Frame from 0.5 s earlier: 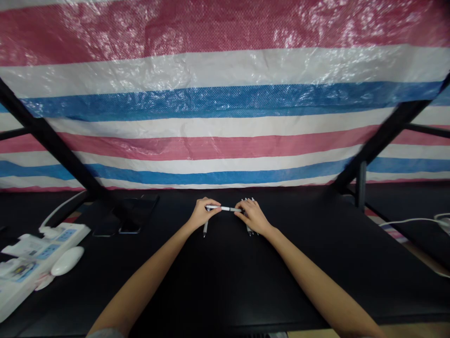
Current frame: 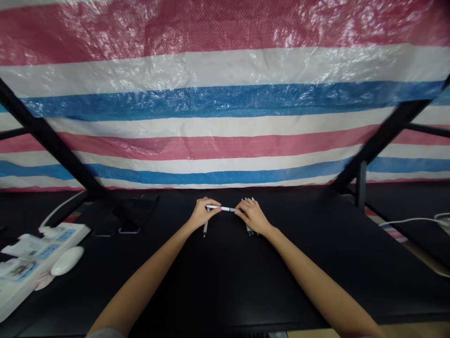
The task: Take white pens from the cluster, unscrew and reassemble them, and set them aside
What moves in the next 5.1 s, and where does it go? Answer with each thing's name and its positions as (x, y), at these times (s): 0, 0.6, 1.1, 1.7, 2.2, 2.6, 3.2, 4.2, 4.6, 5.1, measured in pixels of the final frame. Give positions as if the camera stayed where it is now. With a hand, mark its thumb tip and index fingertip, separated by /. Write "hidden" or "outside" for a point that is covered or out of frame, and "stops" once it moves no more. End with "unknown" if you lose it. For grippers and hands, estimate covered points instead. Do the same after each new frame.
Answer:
white pen with grey grip: (223, 208) (224, 209) (225, 211) (222, 205) (209, 195) (204, 206) (204, 211) (206, 214) (206, 215) (211, 215)
left hand: (221, 208)/(222, 205) (222, 209)/(222, 207) (224, 211)/(225, 211) (221, 206)/(218, 203) (200, 191)/(200, 186) (203, 190)/(204, 186) (208, 193)/(210, 187) (210, 195)/(213, 189) (211, 195)/(214, 192) (214, 197)/(213, 187)
right hand: (235, 210)/(236, 212) (236, 208)/(238, 216) (238, 208)/(241, 219) (238, 206)/(238, 214) (242, 202)/(240, 207) stops

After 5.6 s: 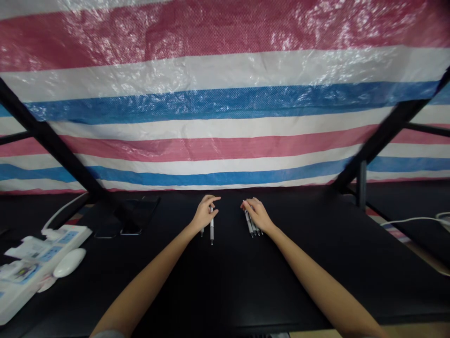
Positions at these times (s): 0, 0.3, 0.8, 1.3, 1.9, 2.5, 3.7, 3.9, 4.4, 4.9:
white pen with grey grip: (247, 219) (247, 219) (247, 219) (246, 218) (245, 216) (254, 200) (231, 205) stops
left hand: (217, 210)/(222, 198) (214, 205)/(216, 194) (213, 207)/(218, 203) (215, 208)/(220, 204) (213, 207)/(218, 202) (217, 203)/(219, 199) (217, 197)/(217, 200) (214, 195)/(214, 202) (214, 195)/(209, 209) (225, 203)/(224, 202)
right hand: (244, 201)/(242, 210) (244, 201)/(242, 210) (245, 206)/(243, 207) (243, 211)/(240, 208) (244, 208)/(241, 207) (255, 195)/(253, 192) (239, 208)/(236, 204) (239, 206)/(237, 204) (243, 203)/(242, 199) (244, 200)/(243, 202)

